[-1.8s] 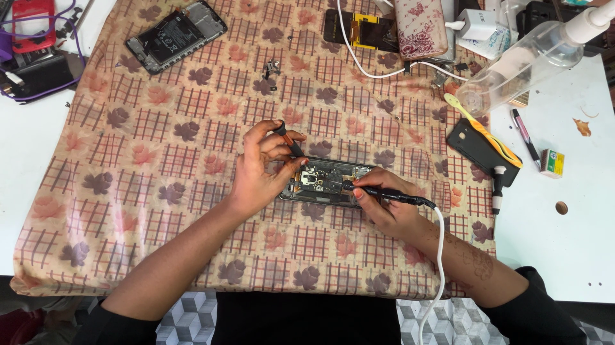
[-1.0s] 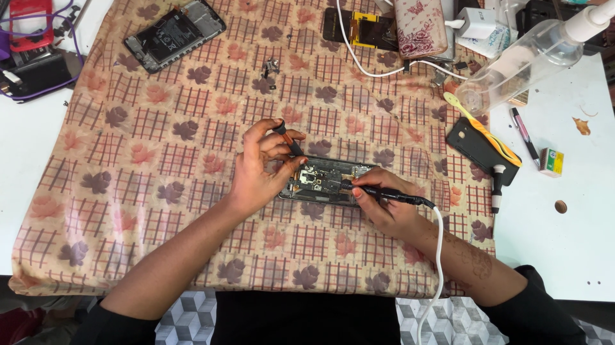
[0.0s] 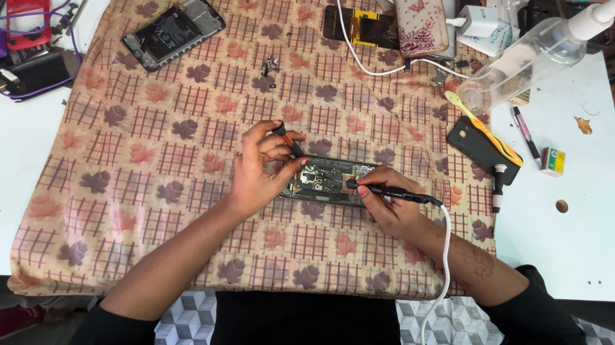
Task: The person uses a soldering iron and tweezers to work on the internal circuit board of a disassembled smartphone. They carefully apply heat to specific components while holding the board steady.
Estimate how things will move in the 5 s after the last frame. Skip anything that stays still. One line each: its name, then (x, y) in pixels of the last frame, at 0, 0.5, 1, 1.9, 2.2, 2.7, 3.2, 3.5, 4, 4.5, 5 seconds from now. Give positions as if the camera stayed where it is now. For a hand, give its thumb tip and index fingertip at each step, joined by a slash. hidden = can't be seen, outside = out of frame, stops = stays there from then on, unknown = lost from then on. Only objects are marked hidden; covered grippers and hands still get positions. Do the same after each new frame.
black soldering iron with white cord: (389, 192) (391, 193) (391, 194) (388, 193) (388, 193) (385, 194) (385, 194) (385, 194) (387, 195) (388, 198) (381, 214)
right hand: (361, 189)/(363, 183) (362, 190)/(363, 184) (361, 190)/(364, 185) (360, 190)/(362, 182) (359, 191)/(362, 183) (358, 193)/(360, 183) (358, 192)/(360, 184) (358, 192)/(360, 183) (359, 193)/(361, 185) (359, 194)/(362, 188) (351, 207)/(357, 200)

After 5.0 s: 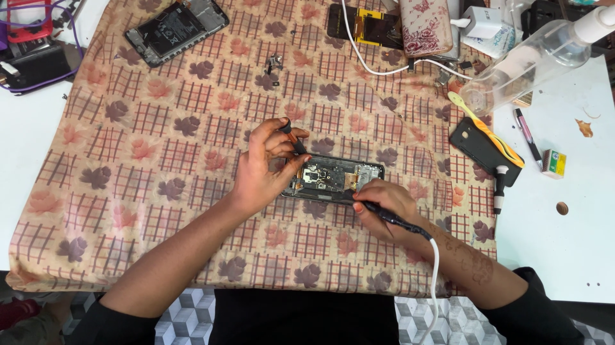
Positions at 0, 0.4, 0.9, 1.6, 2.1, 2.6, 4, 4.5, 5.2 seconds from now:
black soldering iron with white cord: (383, 214) (382, 216) (386, 206) (380, 200) (361, 224) (368, 218) (383, 190) (382, 194) (380, 195)
small black and orange screwdriver: (294, 140) (294, 139) (294, 141) (295, 142) (297, 142) (297, 143) (300, 151) stops
left hand: (304, 157)/(281, 120) (304, 156)/(282, 120) (302, 156)/(280, 122) (303, 156)/(282, 122) (303, 155)/(284, 121) (303, 154)/(284, 121) (305, 162)/(288, 132) (305, 163)/(291, 132) (305, 161)/(292, 127)
right hand: (353, 206)/(359, 200) (353, 207)/(358, 198) (355, 202)/(368, 186) (348, 203)/(354, 184) (333, 218)/(342, 199) (338, 216)/(347, 194) (352, 194)/(354, 180) stops

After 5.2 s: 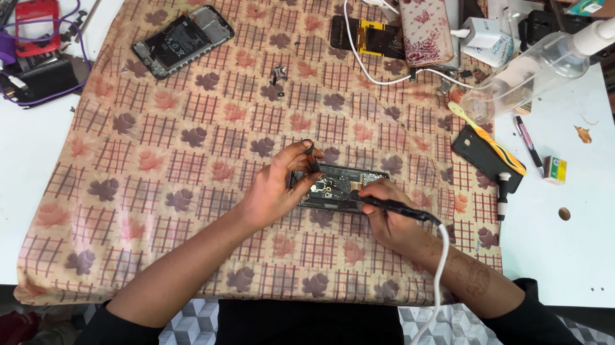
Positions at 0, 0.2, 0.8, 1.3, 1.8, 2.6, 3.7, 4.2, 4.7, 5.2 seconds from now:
black soldering iron with white cord: (391, 206) (388, 212) (383, 220) (382, 222) (381, 222) (369, 237) (371, 235) (377, 228) stops
left hand: (316, 172)/(304, 140) (317, 174)/(307, 144) (319, 175)/(314, 150) stops
right hand: (361, 207)/(364, 193) (357, 212)/(360, 193) (351, 219)/(356, 199) (350, 217)/(357, 199) (349, 216)/(356, 199) (341, 226)/(348, 208) (342, 225)/(347, 206) (346, 222)/(356, 203) stops

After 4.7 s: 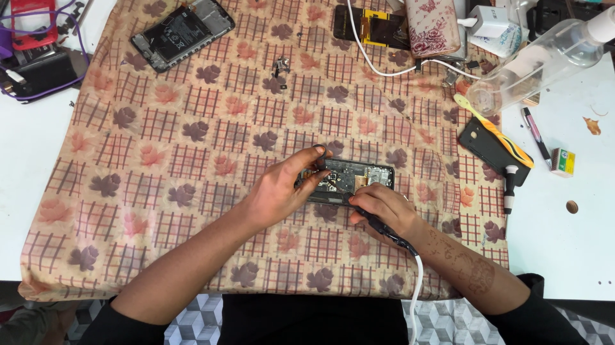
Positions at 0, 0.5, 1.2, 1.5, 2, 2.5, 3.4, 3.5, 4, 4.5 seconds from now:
small black and orange screwdriver: (321, 161) (321, 161) (314, 155) (314, 154) (311, 153) (311, 154) (316, 157) stops
left hand: (323, 173)/(316, 149) (324, 174)/(316, 149) (318, 167)/(307, 144) (318, 167)/(306, 141) (316, 164)/(304, 139) (316, 165)/(304, 140) (321, 170)/(309, 144) stops

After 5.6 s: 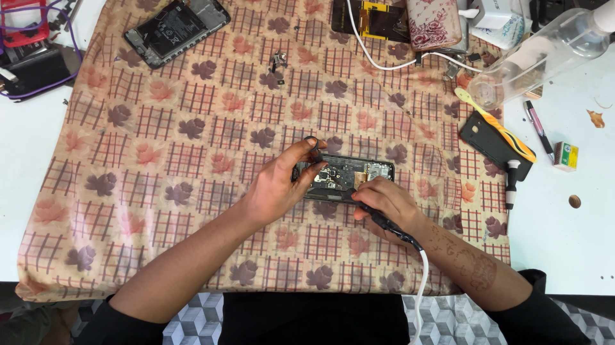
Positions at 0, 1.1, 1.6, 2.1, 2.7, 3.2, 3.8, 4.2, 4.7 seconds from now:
black soldering iron with white cord: (382, 220) (386, 219) (389, 219) (388, 218) (397, 195) (396, 196) stops
right hand: (347, 214)/(358, 196) (351, 215)/(358, 194) (354, 216)/(361, 193) (355, 218)/(362, 195) (362, 200)/(364, 183) (360, 201)/(364, 183) (360, 197)/(365, 181) stops

